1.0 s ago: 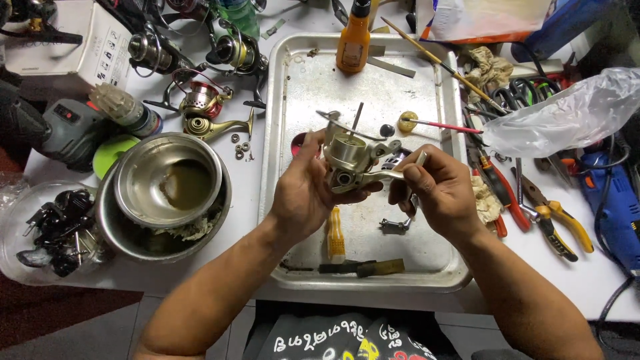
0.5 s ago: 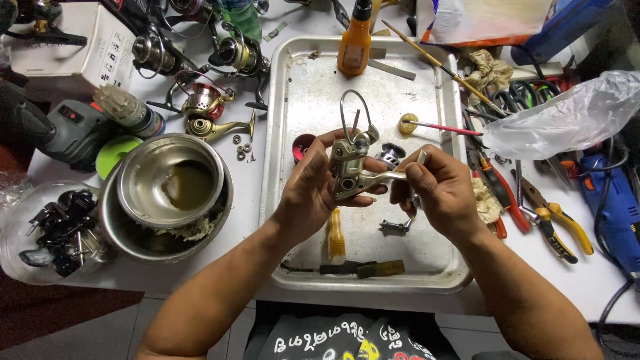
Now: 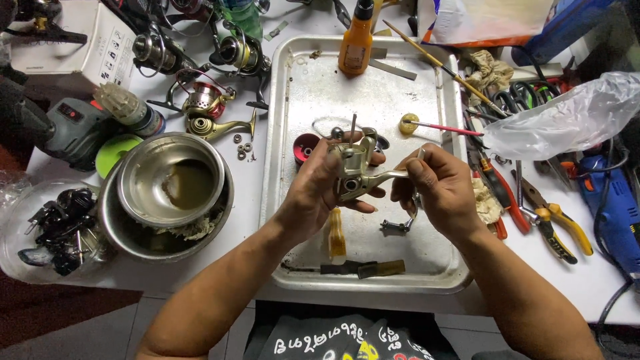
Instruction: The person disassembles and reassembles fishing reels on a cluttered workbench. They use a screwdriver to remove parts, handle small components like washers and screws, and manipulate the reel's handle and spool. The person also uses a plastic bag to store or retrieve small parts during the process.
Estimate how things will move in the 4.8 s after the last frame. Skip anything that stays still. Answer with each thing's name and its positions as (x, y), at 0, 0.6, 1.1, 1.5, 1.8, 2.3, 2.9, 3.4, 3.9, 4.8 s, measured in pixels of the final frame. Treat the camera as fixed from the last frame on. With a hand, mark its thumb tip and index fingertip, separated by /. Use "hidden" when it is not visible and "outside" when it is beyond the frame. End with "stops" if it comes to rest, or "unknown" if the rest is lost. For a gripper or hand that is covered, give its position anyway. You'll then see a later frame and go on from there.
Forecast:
left hand: (323, 151)/(361, 136) (309, 140)/(367, 141) (317, 152)/(352, 124) (317, 155)/(345, 122) (315, 151)/(347, 122) (332, 182)/(342, 130) (339, 187)/(353, 132) (331, 185)/(341, 125) (340, 181)/(355, 131) (337, 181)/(348, 127)
right hand: (412, 163)/(400, 176) (405, 160)/(393, 180) (387, 190)/(398, 161) (353, 244)/(351, 229) (355, 243)/(357, 230) (361, 216)/(366, 225) (378, 198)/(376, 201) (398, 198)/(389, 211) (379, 202)/(379, 200) (396, 194)/(400, 192)

